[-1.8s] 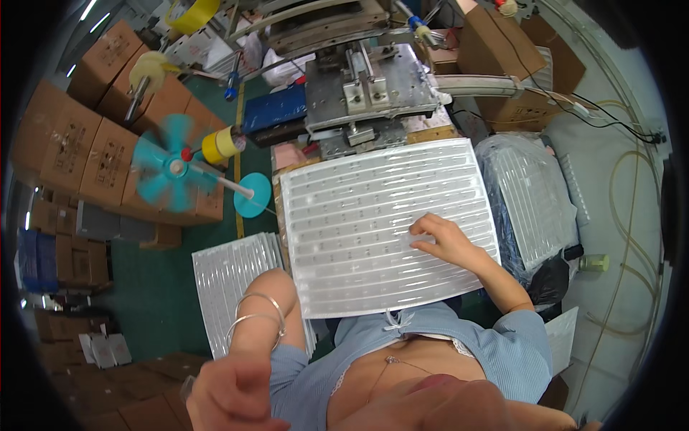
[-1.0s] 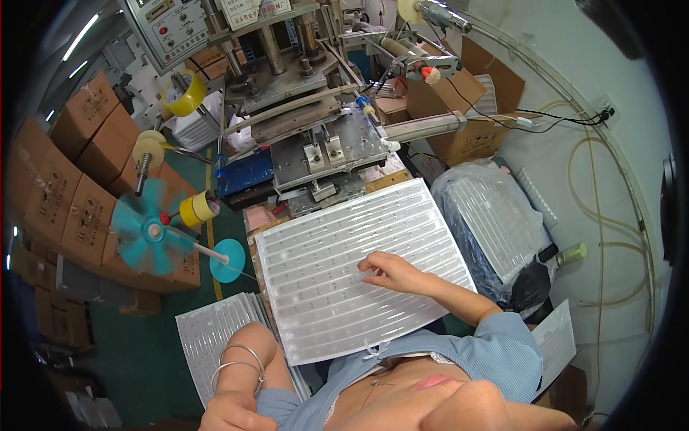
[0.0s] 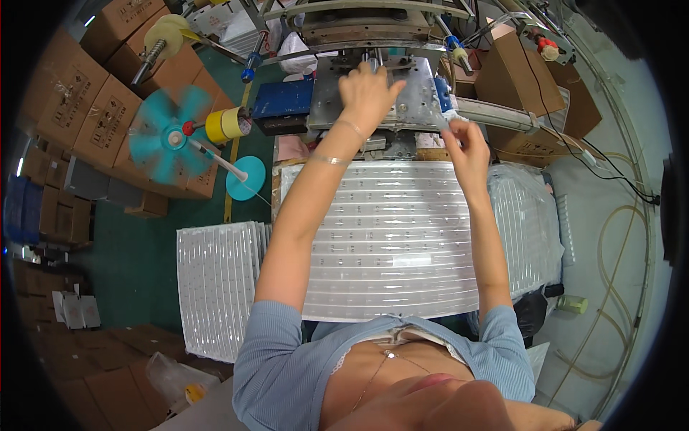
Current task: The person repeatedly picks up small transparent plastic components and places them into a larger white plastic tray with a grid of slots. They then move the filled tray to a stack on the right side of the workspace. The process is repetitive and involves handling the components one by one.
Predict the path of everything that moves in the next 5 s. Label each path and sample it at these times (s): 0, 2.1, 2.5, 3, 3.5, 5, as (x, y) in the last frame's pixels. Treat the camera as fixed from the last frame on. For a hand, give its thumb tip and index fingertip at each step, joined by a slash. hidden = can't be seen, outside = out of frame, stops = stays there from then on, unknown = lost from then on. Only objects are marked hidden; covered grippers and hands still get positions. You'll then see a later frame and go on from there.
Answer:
small clear plastic tube: (442, 125) (350, 95) (375, 107) (395, 184) (445, 256) hidden
small clear plastic tube: hidden (472, 145) (394, 76) (399, 79) hidden (369, 141)
small clear plastic tube: hidden hidden hidden hidden (464, 261) (392, 70)
left hand: (394, 88)/(381, 74) (375, 112)/(366, 90) (377, 121)/(378, 98) (395, 198)/(388, 165) (438, 259)/(447, 252) (370, 158)/(361, 128)
right hand: (445, 133)/(450, 127) (476, 157)/(474, 145) (389, 81)/(392, 71) (451, 132)/(459, 116) (459, 262)/(459, 252) (388, 72)/(396, 72)

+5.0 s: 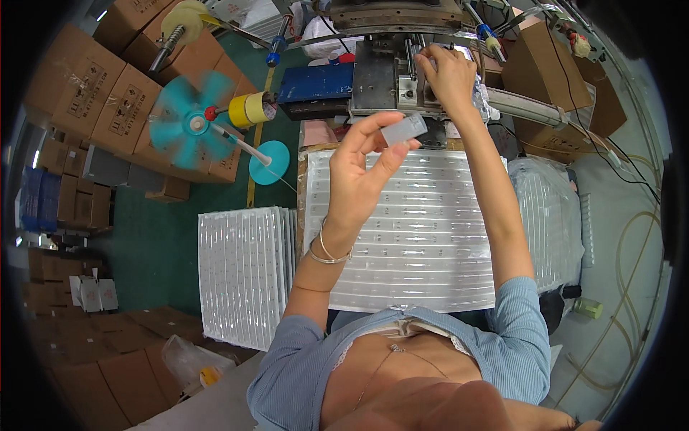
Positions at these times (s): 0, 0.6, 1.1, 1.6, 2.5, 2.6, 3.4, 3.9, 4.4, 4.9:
small clear plastic tube: (404, 130) (419, 211) (446, 247) (402, 151) hidden hidden hidden hidden hidden hidden
small clear plastic tube: (424, 56) (431, 72) (431, 72) (431, 72) (403, 142) (410, 152) (505, 254) hidden hidden hidden
small clear plastic tube: hidden hidden (488, 250) (516, 225) (419, 55) (421, 56) hidden hidden hidden hidden
small clear plastic tube: hidden hidden hidden hidden hidden hidden hidden hidden (513, 234) (499, 249)
left hand: (403, 147)/(393, 116) (419, 226)/(412, 196) (443, 218)/(424, 236) (380, 145)/(394, 141) (409, 150)/(403, 132) (415, 161)/(410, 143) (490, 261)/(508, 252) (463, 227)/(473, 215) (305, 234)/(304, 224) (319, 263)/(318, 255)
right hand: (417, 58)/(425, 58) (499, 168)/(502, 160) (500, 259)/(491, 252) (514, 223)/(518, 220) (412, 57)/(420, 46) (412, 57)/(420, 46) (541, 221)/(546, 211) (525, 210)/(529, 199) (510, 232)/(515, 220) (499, 249)/(500, 243)

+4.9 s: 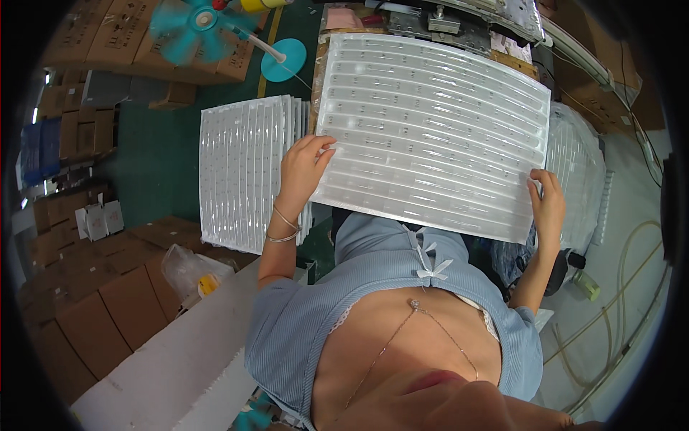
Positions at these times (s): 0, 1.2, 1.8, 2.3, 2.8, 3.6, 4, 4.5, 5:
small clear plastic tube: hidden outside outside (322, 54) (286, 100) hidden hidden hidden hidden
small clear plastic tube: (533, 180) (505, 48) outside hidden hidden outside outside (374, 24) (335, 144)
small clear plastic tube: hidden hidden hidden hidden (365, 147) (496, 90) (525, 33) outside hidden
left hand: (333, 154)/(332, 145) (400, 24)/(400, 13) outside (325, 58)/(321, 47) (271, 94)/(281, 87) (390, 77)/(396, 68) outside (383, 30)/(377, 9) (337, 157)/(340, 143)
right hand: (530, 181)/(533, 175) (497, 69)/(501, 54) outside outside (366, 160)/(363, 149) (492, 97)/(496, 91) (526, 44)/(532, 35) outside (411, 139)/(411, 118)

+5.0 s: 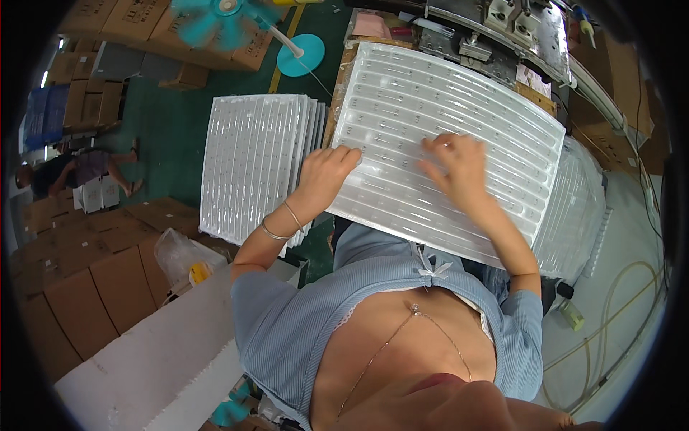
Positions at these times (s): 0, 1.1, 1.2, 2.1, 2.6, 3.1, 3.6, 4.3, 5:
small clear plastic tube: hidden outside outside (358, 47) (366, 88) hidden hidden hidden hidden
small clear plastic tube: (424, 152) (533, 109) (541, 93) hidden hidden outside outside (393, 157) hidden
small clear plastic tube: hidden hidden hidden hidden (413, 169) (471, 128) (562, 48) hidden hidden
left hand: (351, 167)/(356, 154) (391, 135)/(400, 117) (434, 83)/(442, 60) (349, 37)/(358, 32) (367, 85)/(370, 75) (417, 71)/(423, 56) (512, 5)/outside (391, 159)/(397, 143) (408, 183)/(424, 173)
right hand: (427, 161)/(431, 141) (536, 122)/(539, 111) (544, 110)/(546, 100) (525, 68)/(541, 55) (413, 182)/(415, 174) (463, 141)/(472, 133) (559, 55)/(562, 50) (519, 84)/(531, 71) (499, 147)/(507, 139)

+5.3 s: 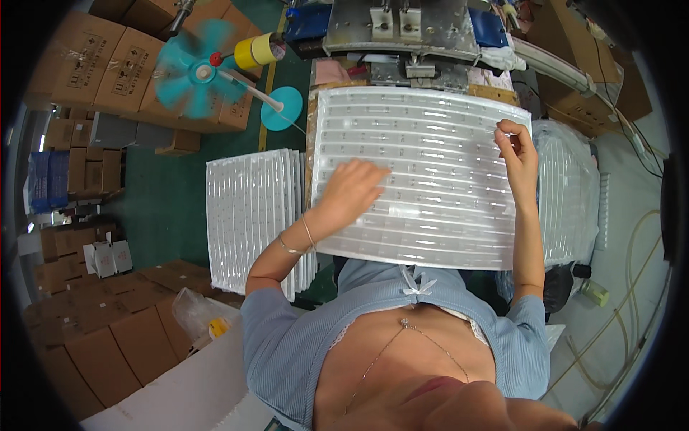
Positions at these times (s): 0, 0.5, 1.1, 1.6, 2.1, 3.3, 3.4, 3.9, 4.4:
small clear plastic tube: hidden outside (275, 196) (330, 199) hidden hidden hidden hidden hidden
small clear plastic tube: (501, 129) (482, 27) hidden hidden hidden (428, 195) (426, 208) hidden hidden
small clear plastic tube: hidden hidden hidden (436, 208) (488, 120) hidden hidden hidden hidden
small clear plastic tube: hidden hidden hidden hidden hidden hidden hidden (452, 202) (512, 128)
left hand: (378, 188)/(388, 171) (440, 9)/outside (265, 180)/(277, 183) (331, 207)/(334, 197) (332, 153)/(338, 141) (423, 200)/(428, 183) (415, 217)/(425, 205) (426, 218)/(435, 210) (423, 214)/(436, 201)
right hand: (498, 133)/(499, 123) (479, 37)/(486, 23) (457, 52)/(464, 34) (439, 215)/(436, 203) (485, 125)/(491, 124) (452, 5)/outside (462, 23)/(471, 15) (461, 207)/(465, 198) (517, 136)/(515, 123)

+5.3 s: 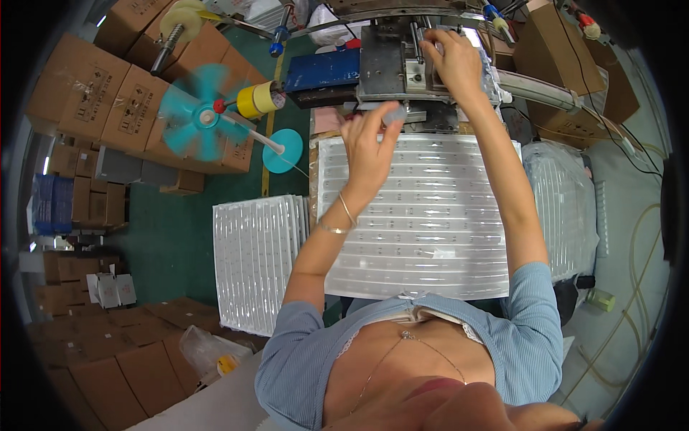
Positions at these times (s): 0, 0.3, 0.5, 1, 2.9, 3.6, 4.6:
small clear plastic tube: (394, 115) (403, 174) (383, 188) (402, 210) hidden hidden hidden
small clear plastic tube: (433, 45) (434, 53) hidden hidden (451, 247) hidden hidden
small clear plastic tube: hidden hidden hidden (481, 220) hidden (402, 51) (414, 150)
small clear plastic tube: hidden hidden hidden hidden (484, 249) (507, 135) (438, 41)
left hand: (403, 125)/(398, 108) (391, 168)/(404, 164) (368, 179)/(393, 180) (407, 218)/(418, 206) (442, 259)/(448, 253) (395, 166)/(397, 149) (429, 161)/(420, 139)
right hand: (423, 46)/(428, 39) (451, 72)/(466, 53) (485, 184)/(491, 166) (483, 226)/(488, 218) (484, 254)/(485, 242) (510, 144)/(509, 132) (431, 39)/(437, 32)

